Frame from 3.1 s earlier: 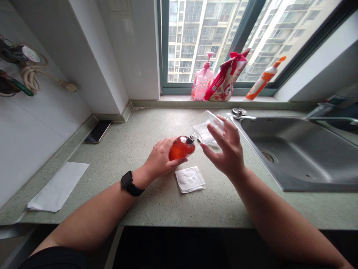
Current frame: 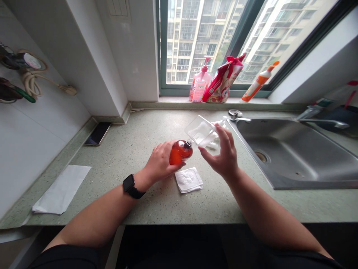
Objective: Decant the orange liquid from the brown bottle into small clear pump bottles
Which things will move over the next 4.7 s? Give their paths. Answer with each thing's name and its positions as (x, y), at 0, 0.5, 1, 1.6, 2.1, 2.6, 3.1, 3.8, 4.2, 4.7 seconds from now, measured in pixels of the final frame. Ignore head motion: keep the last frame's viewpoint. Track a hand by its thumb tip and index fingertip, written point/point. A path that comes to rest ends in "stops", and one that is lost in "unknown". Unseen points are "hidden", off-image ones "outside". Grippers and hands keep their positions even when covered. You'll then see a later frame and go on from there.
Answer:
brown bottle: (181, 152) (176, 151) (174, 152) (171, 155) stops
small clear square bottle: (201, 132) (189, 131) (182, 133) (177, 135) (176, 136) (174, 137) stops
left hand: (185, 164)/(179, 144) (181, 164)/(173, 147) (179, 167)/(169, 150) (177, 170)/(169, 149) (174, 167)/(174, 148) (174, 167)/(172, 150) (174, 167)/(174, 148) stops
right hand: (201, 147)/(217, 126) (192, 145)/(200, 123) (188, 146)/(189, 123) (185, 147)/(181, 127) (185, 147)/(178, 130) (185, 147)/(174, 133) (185, 148)/(172, 134) (185, 149)/(176, 136) (185, 150)/(176, 143) (184, 149)/(173, 138)

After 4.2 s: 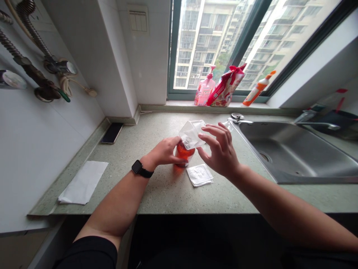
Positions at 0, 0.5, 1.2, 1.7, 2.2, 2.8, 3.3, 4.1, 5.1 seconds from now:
small clear square bottle: (192, 134) (191, 134) (189, 134) (190, 134) (190, 134) (189, 133) (191, 133) (199, 130) (193, 132)
right hand: (200, 145)/(197, 136) (200, 144)/(194, 133) (199, 142)/(189, 133) (199, 144)/(191, 134) (200, 144)/(190, 135) (200, 141)/(187, 130) (200, 143)/(191, 130) (200, 143)/(205, 119) (199, 143)/(197, 124)

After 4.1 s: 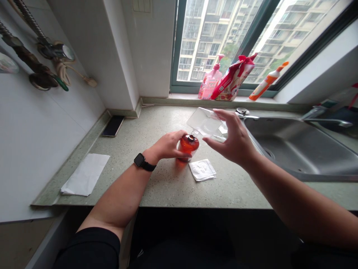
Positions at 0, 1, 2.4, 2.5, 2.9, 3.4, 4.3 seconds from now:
brown bottle: (189, 147) (189, 147) (187, 148) (187, 148) (187, 148) (175, 128) (152, 123)
small clear square bottle: (205, 123) (199, 125) (195, 127) (199, 126) (208, 125) (207, 126) (199, 131)
left hand: (191, 157)/(190, 139) (191, 157)/(189, 140) (190, 157)/(186, 140) (190, 157)/(187, 140) (190, 158)/(187, 139) (179, 133)/(169, 117) (158, 123)/(143, 113)
right hand: (205, 137)/(213, 111) (204, 137)/(204, 117) (204, 139)/(197, 122) (203, 139)/(203, 119) (207, 138)/(223, 114) (211, 131)/(213, 124) (206, 134)/(203, 130)

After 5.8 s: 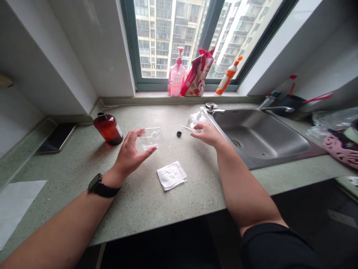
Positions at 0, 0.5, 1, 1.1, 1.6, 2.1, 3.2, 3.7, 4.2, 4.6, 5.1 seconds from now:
small clear square bottle: (150, 139) (148, 140) (149, 145) (150, 147) (150, 148) (152, 155) (152, 162) (148, 152) stops
white pump head with tube: (193, 130) (177, 134) (168, 141) (166, 143) (166, 145) (164, 149) (162, 154) (160, 148) (161, 148) stops
left hand: (155, 148)/(145, 131) (154, 148)/(146, 130) (158, 153)/(154, 133) (160, 155)/(155, 133) (163, 158)/(155, 138) (160, 156)/(157, 143) (156, 155)/(155, 152) (156, 159)/(151, 142) (158, 162)/(152, 139) stops
right hand: (191, 135)/(192, 132) (180, 137)/(178, 134) (169, 145)/(169, 141) (168, 146)/(168, 143) (168, 145)/(166, 145) (167, 149)/(164, 148) (165, 156)/(161, 152) (165, 155)/(163, 145) (178, 144)/(165, 142) (168, 153)/(163, 140) (163, 152)/(164, 148)

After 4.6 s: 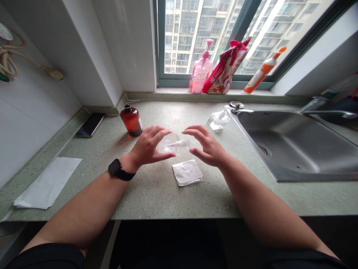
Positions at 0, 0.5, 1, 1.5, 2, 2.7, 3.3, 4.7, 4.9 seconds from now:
small clear square bottle: (168, 145) (168, 145) (170, 139) (100, 98) (110, 121) (111, 121) stops
white pump head with tube: (182, 143) (182, 144) (180, 140) (110, 94) (109, 113) stops
small clear square bottle: (217, 123) (217, 123) (217, 123) (217, 123) (217, 123) (217, 123) (218, 121) (173, 146) (173, 145)
white pump head with tube: (222, 115) (222, 115) (222, 115) (222, 115) (222, 115) (222, 115) (223, 114) (190, 138) (189, 137)
left hand: (176, 157)/(173, 134) (177, 158)/(174, 135) (172, 148)/(175, 132) (116, 105)/(89, 92) (121, 123)/(105, 120) (114, 113)/(91, 94) (168, 142)/(171, 135) (183, 160)/(176, 137) (184, 160)/(177, 137)
right hand: (188, 149)/(182, 136) (182, 148)/(182, 144) (184, 144)/(184, 142) (187, 139)/(188, 125) (189, 138)/(189, 123) (233, 114)/(250, 107) (215, 121)/(226, 117) (181, 147)/(182, 141) (182, 147)/(179, 139)

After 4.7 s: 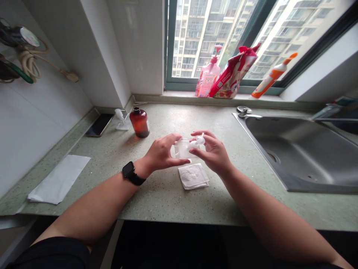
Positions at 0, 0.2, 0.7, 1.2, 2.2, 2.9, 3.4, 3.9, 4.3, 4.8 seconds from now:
small clear square bottle: (182, 149) (182, 148) (186, 146) (184, 144) (186, 145) (186, 148) (183, 145) (179, 141) stops
white pump head with tube: (197, 141) (197, 141) (192, 139) (190, 136) (193, 136) (201, 138) (211, 134) (213, 133) (207, 137) (226, 134)
left hand: (190, 163)/(183, 140) (190, 163)/(184, 140) (188, 160)/(179, 138) (186, 157)/(177, 137) (187, 158)/(180, 136) (187, 160)/(181, 139) (186, 157)/(179, 136) (183, 153)/(175, 133) (182, 151)/(173, 132) (180, 149)/(172, 132)
right hand: (188, 150)/(189, 144) (190, 150)/(187, 143) (198, 140)/(199, 125) (207, 129)/(209, 124) (198, 138)/(197, 135) (194, 144)/(192, 138) (203, 140)/(201, 132) (206, 138)/(209, 129) (204, 141)/(203, 136) (222, 136)/(221, 134)

